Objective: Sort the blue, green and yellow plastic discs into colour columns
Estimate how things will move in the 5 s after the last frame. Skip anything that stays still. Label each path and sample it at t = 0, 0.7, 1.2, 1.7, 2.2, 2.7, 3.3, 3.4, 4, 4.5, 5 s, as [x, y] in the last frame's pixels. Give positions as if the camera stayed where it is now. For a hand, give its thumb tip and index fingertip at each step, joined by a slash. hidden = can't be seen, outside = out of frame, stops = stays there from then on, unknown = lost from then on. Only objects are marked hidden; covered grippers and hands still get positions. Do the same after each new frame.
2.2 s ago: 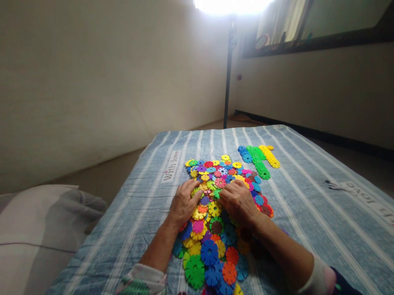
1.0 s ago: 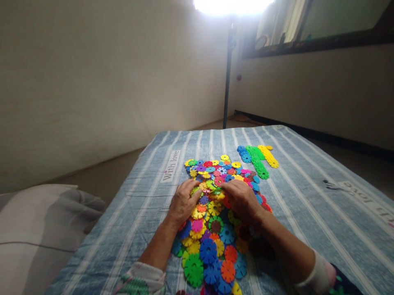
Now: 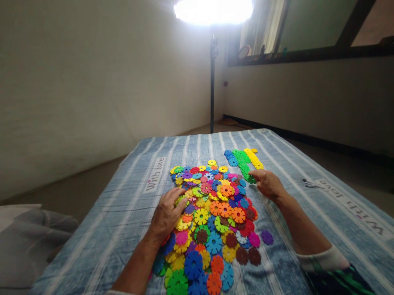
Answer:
right hand: [257, 178]/[248, 177] [254, 178]/[249, 173] [248, 184]/[249, 176] [249, 184]/[249, 176] [249, 179]/[251, 171] [252, 175]/[255, 170] [248, 175]/[247, 173] [242, 178]/[240, 177] [226, 194]/[225, 191] [226, 195]/[224, 191] [224, 194]/[219, 190]

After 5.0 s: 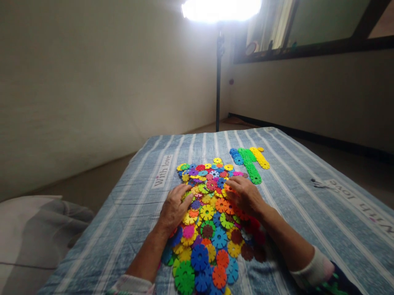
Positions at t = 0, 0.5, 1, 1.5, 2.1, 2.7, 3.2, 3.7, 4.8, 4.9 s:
green plastic disc: [185, 278] [185, 278] [185, 278] [185, 278] [179, 277] [218, 214] [217, 218] [216, 222] stops
right hand: [229, 191]/[224, 187] [207, 239]/[201, 225] [204, 229]/[211, 221] [190, 256]/[197, 244] [176, 294]/[181, 280] [215, 212]/[220, 215] [220, 217]/[222, 212] [220, 206]/[224, 213] [220, 237]/[218, 222] [220, 237]/[218, 221]

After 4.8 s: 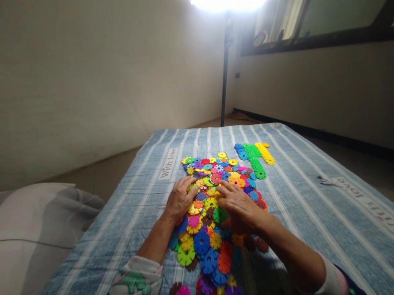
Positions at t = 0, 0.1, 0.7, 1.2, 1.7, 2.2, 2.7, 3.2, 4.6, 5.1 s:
green plastic disc: [220, 215] [220, 215] [253, 187] [266, 191] [269, 191] [263, 175] [262, 174] [263, 176] stops
right hand: [223, 227]/[221, 213] [224, 226]/[222, 212] [255, 194]/[257, 189] [267, 193]/[270, 189] [270, 192]/[269, 190] [267, 175]/[263, 173] [265, 177]/[259, 168] [265, 179]/[260, 171] [224, 208]/[223, 203] [211, 224]/[213, 215]

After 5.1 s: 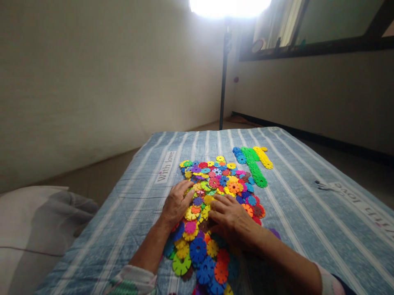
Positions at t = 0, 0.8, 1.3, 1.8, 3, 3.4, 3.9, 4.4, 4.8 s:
green plastic disc: hidden hidden hidden hidden hidden hidden [205, 200] [211, 208] [211, 208]
left hand: [193, 190]/[194, 185] [192, 189]/[194, 184] [203, 204]/[197, 182] [194, 198]/[195, 183] [199, 209]/[199, 211] [198, 200]/[199, 208] [199, 194]/[200, 204] [205, 203]/[209, 204] [200, 213]/[207, 208]
right hand: [209, 231]/[211, 221] [208, 240]/[214, 234] [215, 217]/[218, 220] [214, 217]/[216, 219] [215, 215]/[217, 218] [215, 215]/[217, 218] [216, 211]/[213, 208] [221, 203]/[221, 206] [222, 203]/[222, 207]

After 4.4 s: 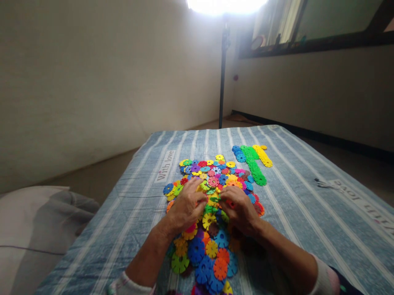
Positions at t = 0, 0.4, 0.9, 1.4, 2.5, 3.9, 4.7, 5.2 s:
green plastic disc: [210, 205] [210, 205] [210, 205] [208, 208] [213, 201] [252, 178] [262, 183] [262, 184]
left hand: [204, 202]/[208, 203] [199, 211]/[206, 206] [197, 214]/[204, 208] [196, 212]/[203, 208] [207, 204]/[206, 207] [209, 196]/[205, 202] [194, 187]/[193, 192] [192, 187]/[191, 191]
right hand: [220, 202]/[219, 205] [221, 201]/[221, 205] [221, 201]/[220, 206] [220, 203]/[219, 207] [219, 206]/[221, 211] [254, 180]/[254, 184] [265, 181]/[261, 181] [264, 181]/[261, 175]

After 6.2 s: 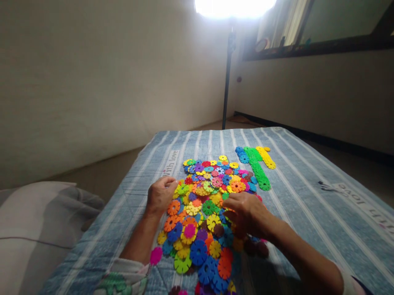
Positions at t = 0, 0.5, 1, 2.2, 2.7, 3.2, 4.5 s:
left hand: [178, 182]/[176, 183] [175, 183]/[174, 184] [177, 185]/[177, 186] [183, 185]/[183, 186] stops
right hand: [226, 212]/[230, 216] [195, 293]/[200, 274] [199, 273]/[198, 249] [199, 240]/[197, 218] [203, 235]/[203, 224] [201, 233]/[201, 227] [196, 242]/[199, 245]

